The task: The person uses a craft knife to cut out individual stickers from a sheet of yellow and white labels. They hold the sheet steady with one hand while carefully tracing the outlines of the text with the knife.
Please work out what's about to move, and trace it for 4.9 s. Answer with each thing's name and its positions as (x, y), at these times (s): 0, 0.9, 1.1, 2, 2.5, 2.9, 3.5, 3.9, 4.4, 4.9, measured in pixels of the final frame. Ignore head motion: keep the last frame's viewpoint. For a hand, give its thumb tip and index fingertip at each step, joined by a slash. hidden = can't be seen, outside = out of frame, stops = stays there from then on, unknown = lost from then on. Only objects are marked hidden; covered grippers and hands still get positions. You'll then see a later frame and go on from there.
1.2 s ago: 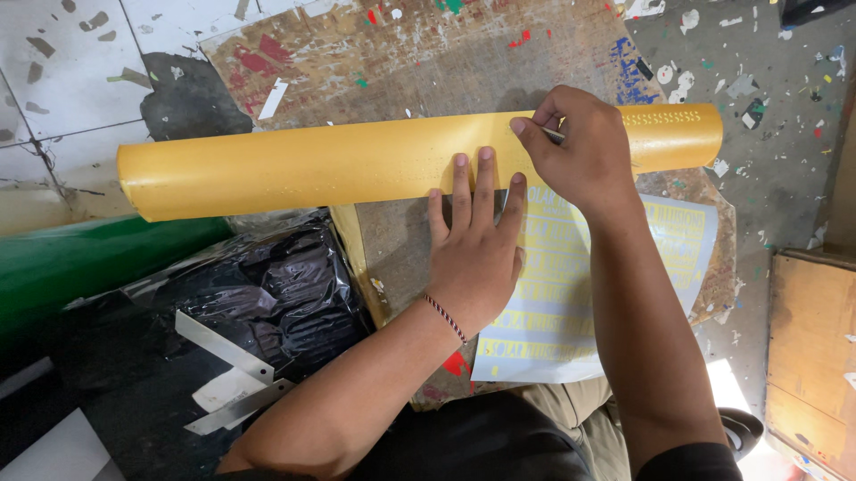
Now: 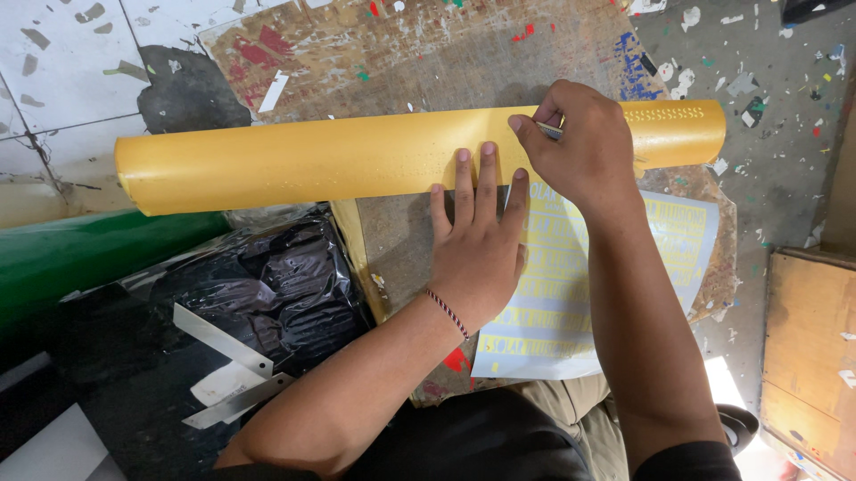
small metal craft knife: (551, 131) (552, 342) (527, 364) (516, 349) (525, 344) (520, 343) (521, 341) (521, 342) (576, 366) (647, 425)
left hand: (519, 248)/(521, 175) (511, 250)/(524, 177) (509, 250)/(533, 185) (509, 282)/(557, 251) (500, 305)/(559, 251) (491, 310)/(564, 254) (494, 308)/(567, 253) (503, 310)/(568, 252) (500, 300)/(564, 252) (494, 313)/(566, 256)
right hand: (518, 122)/(546, 124) (528, 331)/(542, 327) (520, 368)/(527, 351) (514, 360)/(517, 346) (522, 353)/(527, 342) (519, 354)/(523, 339) (520, 353)/(523, 337) (519, 353)/(522, 337) (566, 362)/(574, 355) (630, 431)/(634, 407)

